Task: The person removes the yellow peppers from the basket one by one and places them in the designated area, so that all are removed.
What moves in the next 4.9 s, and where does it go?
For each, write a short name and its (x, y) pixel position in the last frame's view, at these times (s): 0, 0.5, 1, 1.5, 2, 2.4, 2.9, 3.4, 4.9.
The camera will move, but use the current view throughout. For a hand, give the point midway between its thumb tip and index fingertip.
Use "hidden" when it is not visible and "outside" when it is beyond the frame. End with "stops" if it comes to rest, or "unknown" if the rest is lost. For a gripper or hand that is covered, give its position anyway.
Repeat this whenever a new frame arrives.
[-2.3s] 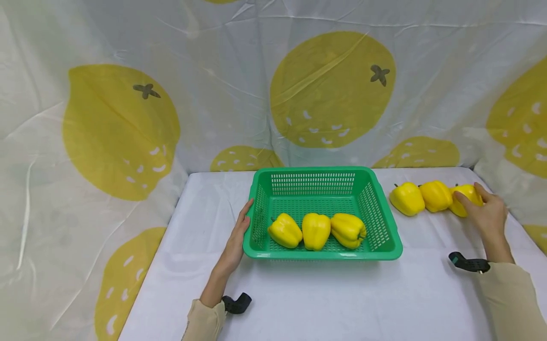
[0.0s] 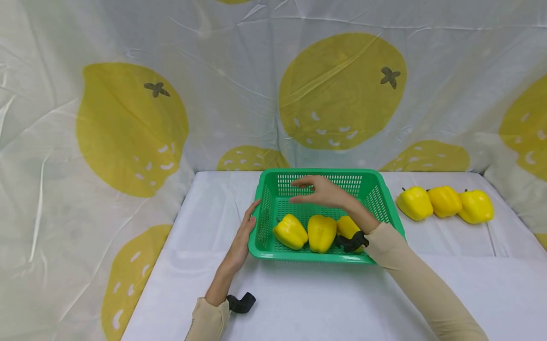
yellow bell pepper: (291, 232) (291, 232) (291, 232) (290, 231) (290, 229) (291, 226) (298, 213) (297, 210) (293, 207)
right hand: (285, 194) (283, 209) (284, 220) (282, 224) (281, 222) (282, 217) (288, 205) (285, 203) (282, 203)

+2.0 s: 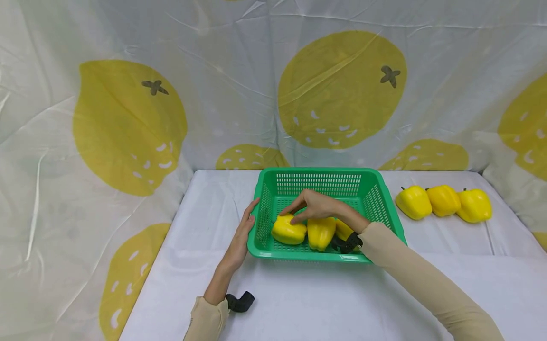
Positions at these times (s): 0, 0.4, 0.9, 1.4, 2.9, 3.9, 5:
yellow bell pepper: (289, 228) (290, 225) (297, 212) (296, 209) (292, 206) (332, 177) (431, 202)
right hand: (280, 221) (281, 216) (287, 204) (284, 202) (281, 202) (326, 169) (431, 195)

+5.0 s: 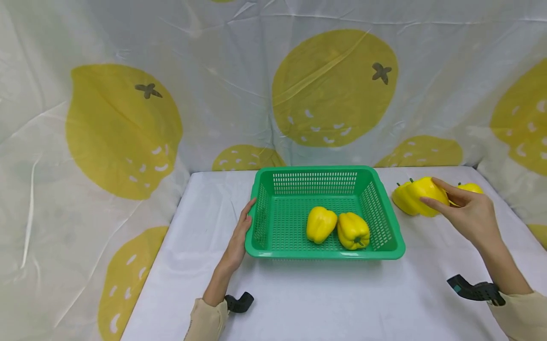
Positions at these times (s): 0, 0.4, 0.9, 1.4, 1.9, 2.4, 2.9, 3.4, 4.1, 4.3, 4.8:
yellow bell pepper: (426, 196) (432, 211) (432, 227) stops
right hand: (426, 189) (433, 203) (436, 217) (436, 219) (437, 222) (439, 223) (437, 224) (441, 221) (382, 182) (356, 180) (317, 188)

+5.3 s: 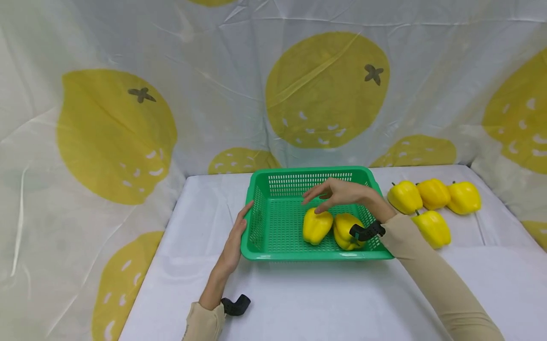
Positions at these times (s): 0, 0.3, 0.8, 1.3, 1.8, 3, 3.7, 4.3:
yellow bell pepper: (317, 225) (317, 227) (317, 226) (313, 216) (313, 211) (314, 210) (312, 208) (309, 206)
right hand: (305, 210) (308, 220) (307, 222) (303, 212) (302, 206) (304, 203) (301, 203) (298, 201)

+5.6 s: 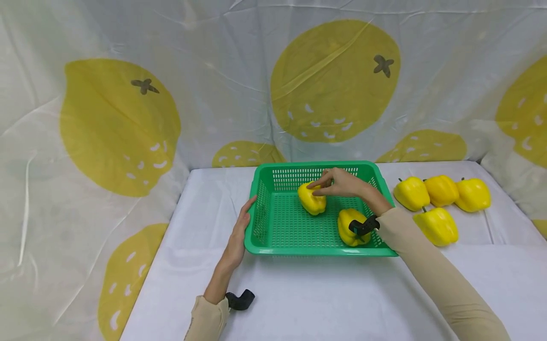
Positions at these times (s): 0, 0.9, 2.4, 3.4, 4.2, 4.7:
yellow bell pepper: (312, 198) (314, 195) (317, 180) (411, 175) (473, 207) (480, 221)
right hand: (307, 193) (305, 194) (311, 176) (413, 171) (477, 201) (491, 216)

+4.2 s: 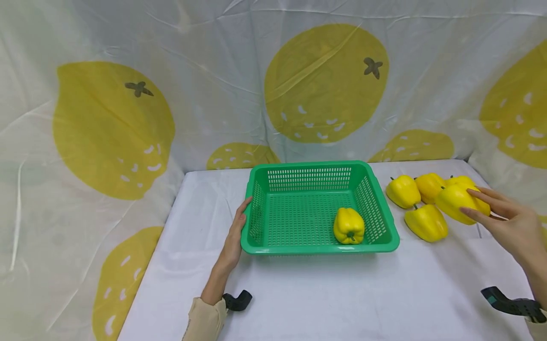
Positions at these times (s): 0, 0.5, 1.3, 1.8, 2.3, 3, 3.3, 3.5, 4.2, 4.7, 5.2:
yellow bell pepper: (460, 203) (467, 216) (458, 218) stops
right hand: (464, 197) (477, 211) (461, 214) (460, 215) (463, 215) (427, 187) (390, 180) (373, 173) (327, 170) (321, 192) (333, 213)

